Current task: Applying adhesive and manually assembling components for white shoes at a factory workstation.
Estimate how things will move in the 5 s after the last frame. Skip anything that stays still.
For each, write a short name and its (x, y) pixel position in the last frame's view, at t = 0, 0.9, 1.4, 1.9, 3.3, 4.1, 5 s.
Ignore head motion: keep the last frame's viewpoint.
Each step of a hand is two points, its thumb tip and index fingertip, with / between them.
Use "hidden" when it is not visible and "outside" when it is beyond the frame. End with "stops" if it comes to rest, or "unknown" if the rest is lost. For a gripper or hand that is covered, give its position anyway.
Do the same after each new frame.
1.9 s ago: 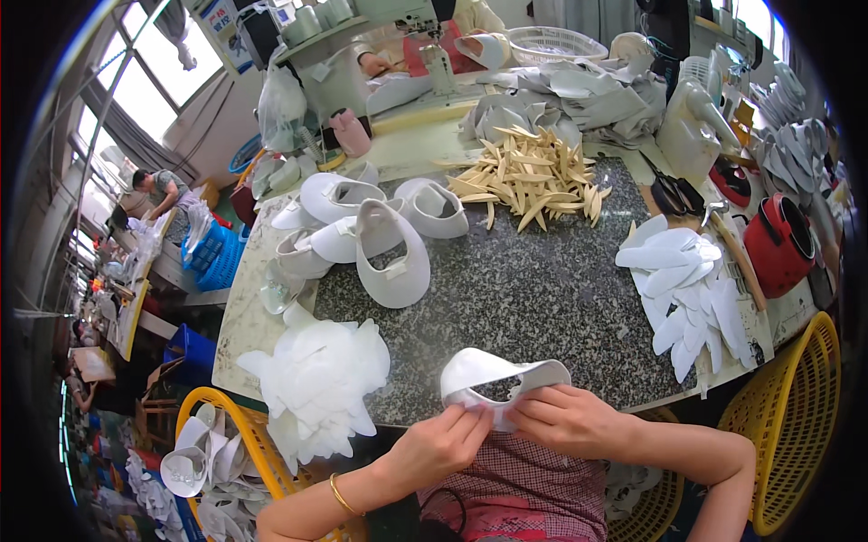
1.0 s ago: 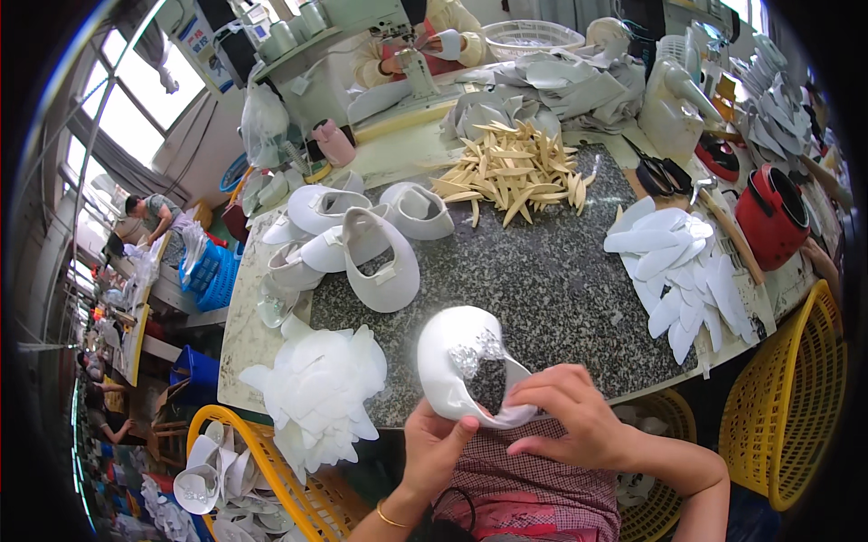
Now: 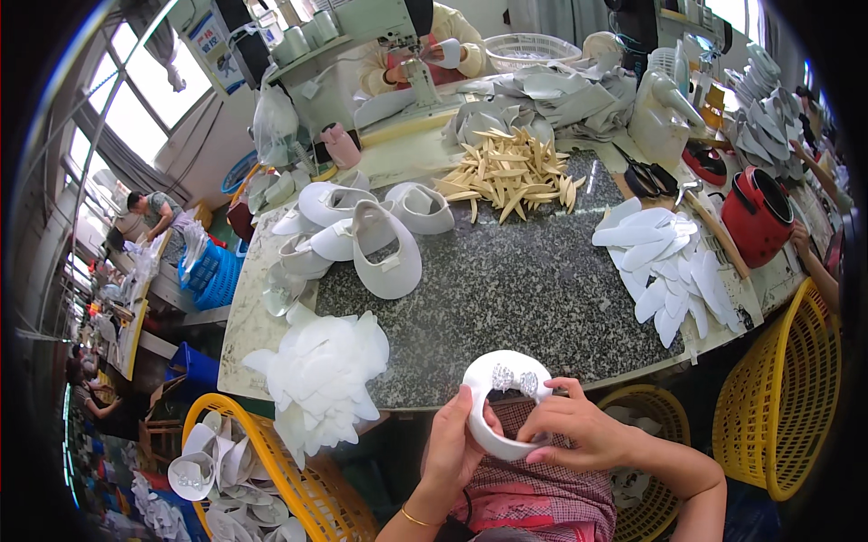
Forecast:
white shoe upper with sparkly ornament: (507, 401) (530, 424) (650, 437) hidden hidden hidden hidden
white shoe upper with sparkly ornament: (387, 251) (387, 251) (387, 251) (382, 252) (434, 289) stops
left hand: (460, 386)/(486, 406) (467, 413)/(496, 402) (591, 431)/(610, 441) (360, 286)/(369, 253) (343, 381)/(330, 343) (344, 380)/(316, 336) (347, 380)/(319, 332)
right hand: (528, 465)/(523, 444) (553, 422)/(547, 423) (675, 436)/(678, 439) (560, 412)/(550, 397) (350, 335)/(345, 332) (342, 315)/(345, 311) (367, 363)/(366, 359)

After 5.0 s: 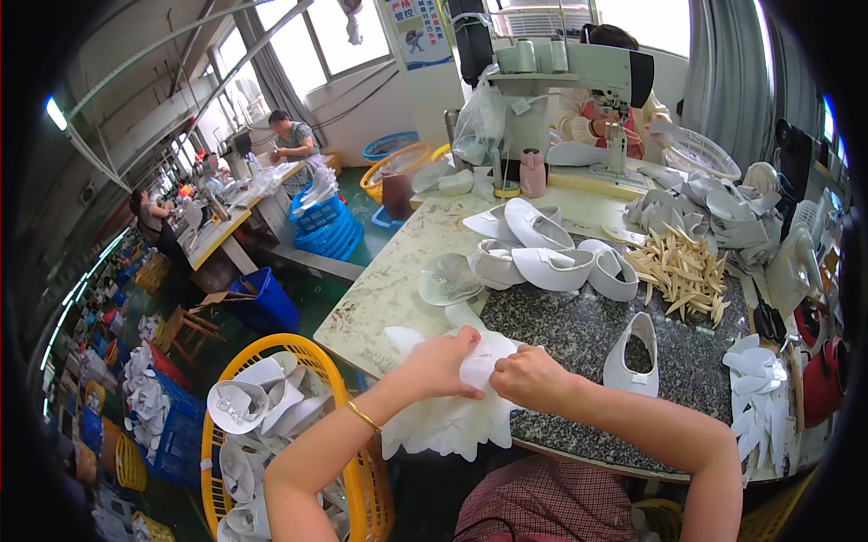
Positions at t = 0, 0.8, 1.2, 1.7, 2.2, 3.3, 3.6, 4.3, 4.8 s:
white shoe upper with sparkly ornament: (633, 358) (633, 358) (633, 358) (633, 358) (633, 358) (646, 409) (641, 416) stops
translucent white curved reinforcement piece: (483, 363) (479, 360) (478, 356) (479, 353) (493, 354) (718, 431) (647, 457) (634, 453) (620, 456)
left hand: (478, 396)/(471, 339) (480, 395)/(476, 339) (486, 394)/(478, 337) (480, 394)/(480, 335) (482, 393)/(487, 331) (607, 456)/(628, 441) (616, 451)/(611, 439) (613, 455)/(608, 450) (611, 445)/(600, 423)
right hand: (505, 388)/(507, 384) (494, 387)/(490, 382) (489, 393)/(487, 385) (497, 385)/(483, 382) (506, 380)/(505, 374) (736, 434)/(741, 426) (685, 446)/(685, 434) (659, 449)/(663, 436) (630, 474)/(629, 453)

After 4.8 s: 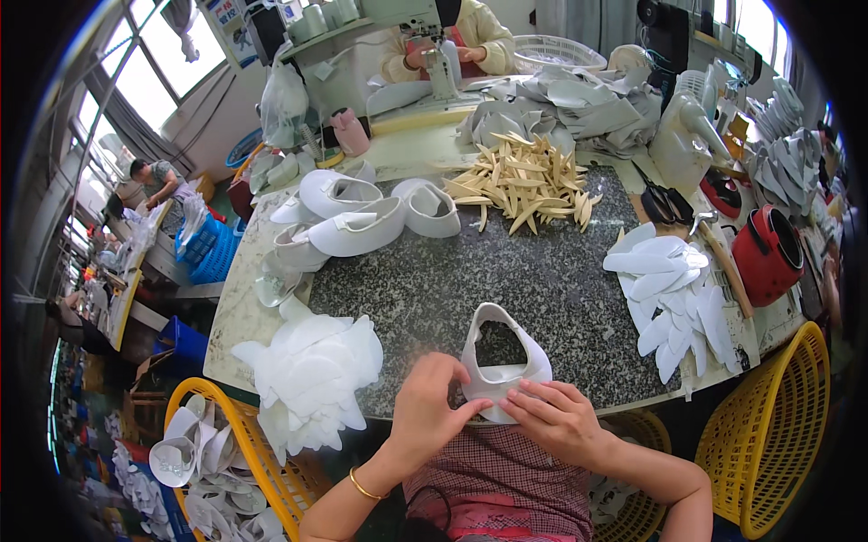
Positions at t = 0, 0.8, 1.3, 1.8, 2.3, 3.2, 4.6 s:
white shoe upper with sparkly ornament: (505, 363) (513, 419) (464, 370) (472, 371) (467, 370) (496, 382) (504, 330)
left hand: (485, 400)/(457, 381) (465, 397)/(486, 404) (431, 396)/(453, 381) (493, 394)/(494, 389) (407, 363)/(429, 355) (447, 385)/(470, 381) (497, 336)/(500, 312)
right hand: (526, 423)/(508, 405) (548, 394)/(525, 387) (609, 362)/(617, 333) (525, 395)/(537, 386) (605, 348)/(594, 356) (527, 347)/(541, 358) (709, 335)/(709, 327)

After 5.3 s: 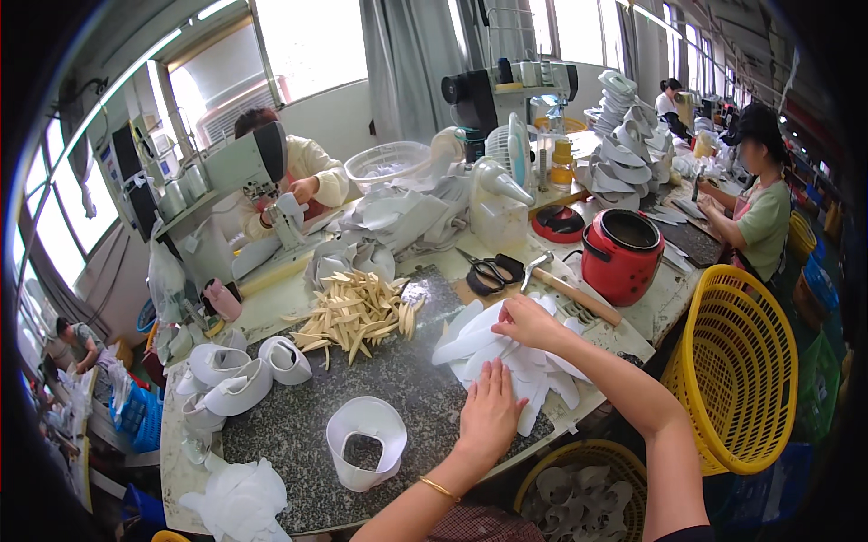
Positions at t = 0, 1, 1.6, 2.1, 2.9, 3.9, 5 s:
white oblong stiffener piece: (477, 332) (626, 220) (628, 234) (637, 236) (657, 240) (656, 278) outside
left hand: (524, 397)/(502, 366) (525, 400)/(503, 368) (524, 401)/(501, 370) (525, 401)/(502, 371) (518, 390)/(499, 356) (528, 527)/(527, 512) outside/(409, 503)
right hand: (494, 327)/(504, 323) (654, 212)/(657, 207) (639, 222)/(636, 220) (629, 233)/(627, 232) (649, 249)/(649, 248) (666, 244)/(665, 241) outside

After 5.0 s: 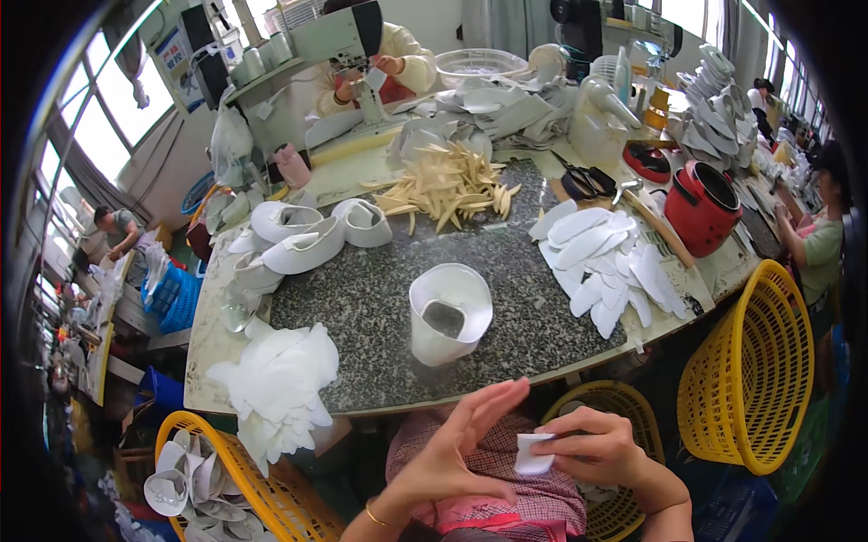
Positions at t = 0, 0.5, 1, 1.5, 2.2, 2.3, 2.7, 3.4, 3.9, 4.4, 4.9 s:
white shoe upper with sparkly ornament: (449, 313) (458, 311) (444, 348) (430, 375) (433, 371) (433, 367) (439, 352) (428, 349) (435, 331) (430, 340) (434, 341)
white oblong stiffener piece: (534, 454) (572, 376) (461, 346) (443, 380) (451, 377) (452, 373) (460, 358) (452, 343) hidden hidden hidden
left hand: (512, 470)/(492, 384) (434, 292)/(420, 291) (438, 372)/(419, 368) (425, 397)/(403, 397) (428, 390)/(410, 394) (432, 388)/(415, 392) (435, 388)/(414, 383) (413, 391)/(427, 378) (431, 389)/(433, 364) (421, 395)/(436, 377) (429, 396)/(441, 372)
right hand: (547, 459)/(534, 446) (565, 409)/(562, 388) (485, 388)/(475, 368) (468, 399)/(467, 388) (465, 406)/(465, 393) (461, 409)/(461, 386) (462, 372)/(466, 350) (475, 353)/(475, 324) (463, 349)/(473, 326) (466, 344)/(475, 320) (486, 334)/(480, 318)

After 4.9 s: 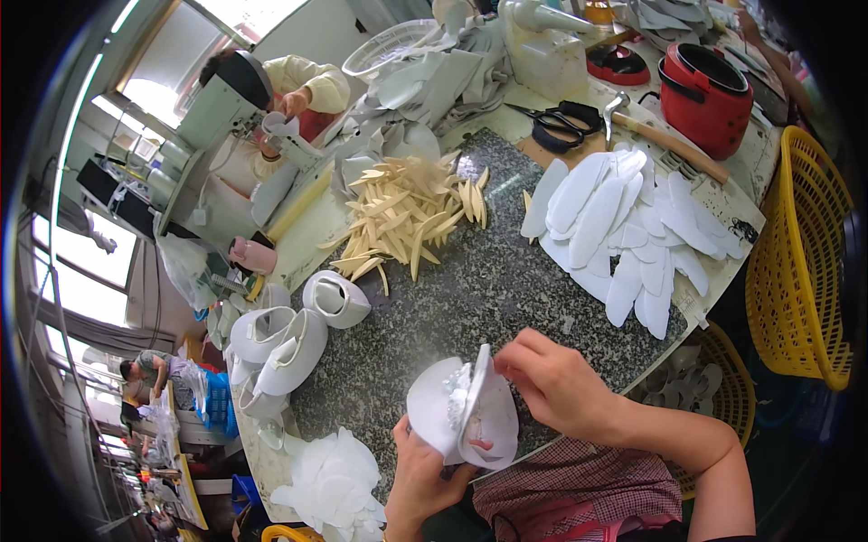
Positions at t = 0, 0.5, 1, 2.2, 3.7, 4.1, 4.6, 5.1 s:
white shoe upper with sparkly ornament: (462, 411) (460, 428) (457, 457) (448, 473) (409, 421) (432, 431) (465, 429) (458, 440)
left hand: (480, 464)/(482, 441) (475, 464)/(474, 444) (459, 479)/(442, 469) (423, 490)/(425, 483) (429, 453)/(418, 423) (460, 463)/(432, 428) (485, 479)/(464, 434) (495, 492)/(421, 439)
right hand: (517, 387)/(502, 373) (518, 466)/(498, 455) (498, 478)/(482, 467) (489, 464)/(469, 459) (450, 454)/(451, 436) (469, 456)/(452, 435) (478, 413)/(466, 409) (504, 459)/(488, 445)

